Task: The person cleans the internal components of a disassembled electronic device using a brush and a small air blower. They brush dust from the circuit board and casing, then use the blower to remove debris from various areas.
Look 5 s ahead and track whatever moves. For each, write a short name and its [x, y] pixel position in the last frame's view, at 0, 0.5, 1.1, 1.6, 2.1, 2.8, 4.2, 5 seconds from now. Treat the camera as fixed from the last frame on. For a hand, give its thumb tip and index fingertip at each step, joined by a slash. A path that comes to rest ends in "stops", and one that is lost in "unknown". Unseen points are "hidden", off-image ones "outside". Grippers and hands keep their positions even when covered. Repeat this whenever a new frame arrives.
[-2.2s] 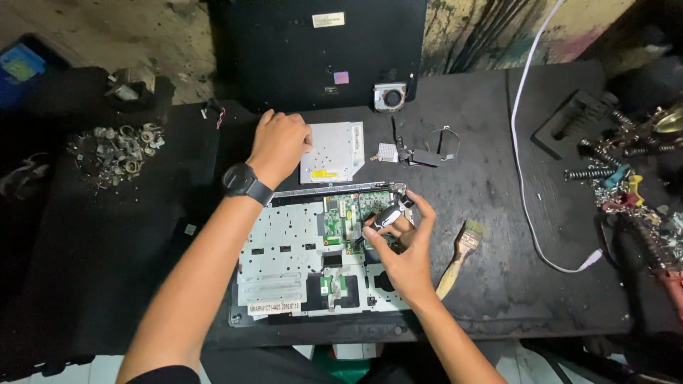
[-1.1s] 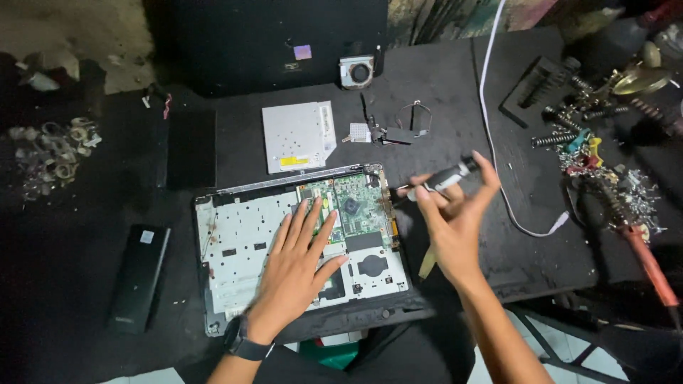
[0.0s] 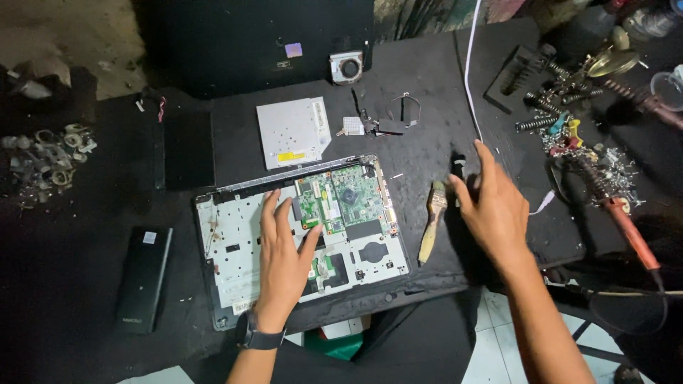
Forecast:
black and white screwdriver: [458, 173] [469, 185] stops
wooden-handled paintbrush: [432, 219] [432, 219] [432, 219] [432, 219] [423, 213] [306, 204] [253, 223] [335, 188]
green circuit board: [341, 199] [341, 198] [340, 207] [333, 208] [329, 209] [323, 212] stops
left hand: [320, 225]/[290, 200] [314, 233]/[288, 196] [308, 232]/[283, 200] [303, 241]/[279, 209] [304, 243]/[285, 210] [308, 237]/[280, 209] stops
right hand: [453, 183]/[477, 147] [382, 231]/[393, 206] [379, 240]/[393, 221] [464, 192]/[486, 189] [444, 240]/[426, 231] [341, 199]/[348, 184] [285, 217]/[283, 211] [361, 183]/[363, 176]

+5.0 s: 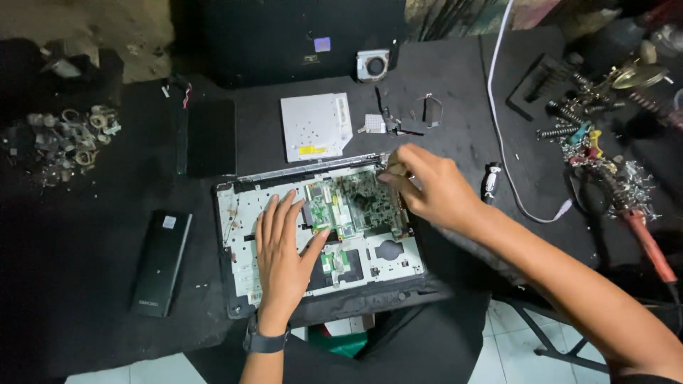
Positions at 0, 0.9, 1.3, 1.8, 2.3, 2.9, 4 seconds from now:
wooden-handled paintbrush: [394, 174] [391, 175] [343, 168] [340, 162] [328, 168] [340, 209] [433, 181]
right hand: [386, 179]/[389, 172] [381, 182]/[389, 175] [346, 152]/[361, 154] [345, 148]/[358, 150] [336, 157]/[346, 155] [341, 219]/[343, 210] [428, 178]/[437, 183]

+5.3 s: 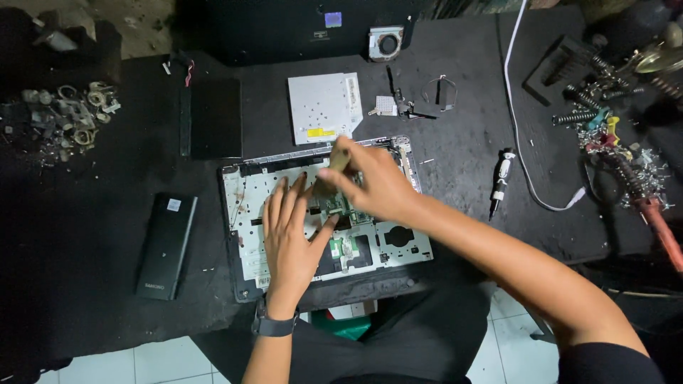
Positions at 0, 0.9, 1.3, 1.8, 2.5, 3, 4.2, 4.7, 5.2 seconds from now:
wooden-handled paintbrush: [335, 169] [448, 147] [431, 139] [393, 140] [447, 150] [450, 173] [419, 169] [353, 168] [344, 151]
right hand: [324, 178]/[332, 167] [441, 137]/[456, 135] [419, 135]/[430, 133] [384, 149]/[393, 134] [435, 154]/[446, 143] [442, 165]/[453, 163] [411, 173]/[421, 170] [340, 172]/[348, 166] [333, 157]/[341, 149]

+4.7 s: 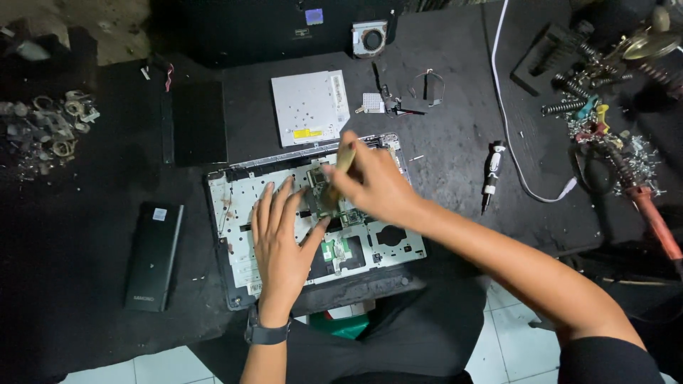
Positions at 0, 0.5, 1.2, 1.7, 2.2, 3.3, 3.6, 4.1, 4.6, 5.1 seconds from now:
black and white screwdriver: [493, 171] [493, 171] [493, 171] [493, 171] [493, 171] [523, 170] [508, 165] [465, 111] [430, 104] [431, 103]
wooden-handled paintbrush: [339, 171] [329, 153] [469, 165] [451, 179] [451, 174] [451, 174] [451, 174] hidden hidden hidden
right hand: [326, 175]/[334, 169] [318, 160]/[326, 151] [457, 152]/[474, 128] [454, 164]/[470, 130] [515, 177]/[522, 177] [519, 175]/[526, 144] [502, 173]/[522, 145] [433, 126]/[479, 96] [409, 120]/[446, 87] [409, 119]/[446, 86]

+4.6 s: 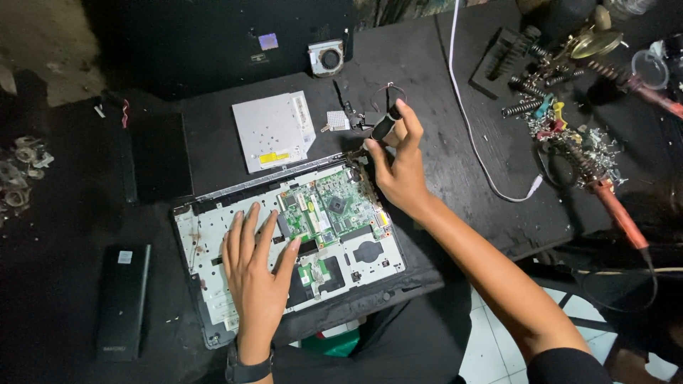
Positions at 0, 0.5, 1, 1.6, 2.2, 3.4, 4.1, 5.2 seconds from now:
black and white screwdriver: [383, 126] [383, 126] [372, 133] [373, 136] [380, 130] [386, 127] [385, 128] [401, 121]
right hand: [371, 138]/[401, 105] [371, 137]/[400, 104] [357, 150]/[385, 114] [360, 147]/[381, 115] [366, 143]/[392, 109] [372, 141]/[402, 104] [373, 141]/[402, 102] [377, 130]/[420, 95]

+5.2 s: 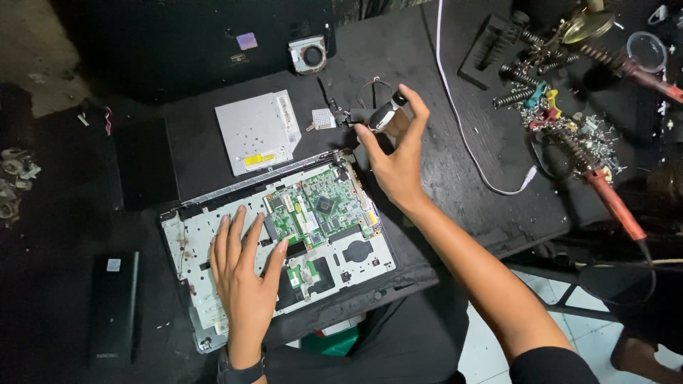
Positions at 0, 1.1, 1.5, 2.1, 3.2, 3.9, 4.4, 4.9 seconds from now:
black and white screwdriver: [382, 116] [387, 115] [390, 152] [391, 190] [409, 172] [342, 152] [121, 189] [134, 188]
left hand: [284, 246]/[264, 217] [279, 245]/[254, 215] [252, 263]/[248, 251] [340, 259]/[349, 257] [272, 125]/[273, 122] [246, 270]/[202, 233] [234, 280]/[192, 250] [236, 277]/[195, 249]
right hand: [359, 127]/[400, 89] [359, 129]/[408, 87] [377, 169]/[404, 120] [375, 215]/[408, 156] [390, 189]/[427, 143] [322, 165]/[358, 118] [121, 209]/[109, 159] [137, 210]/[123, 161]

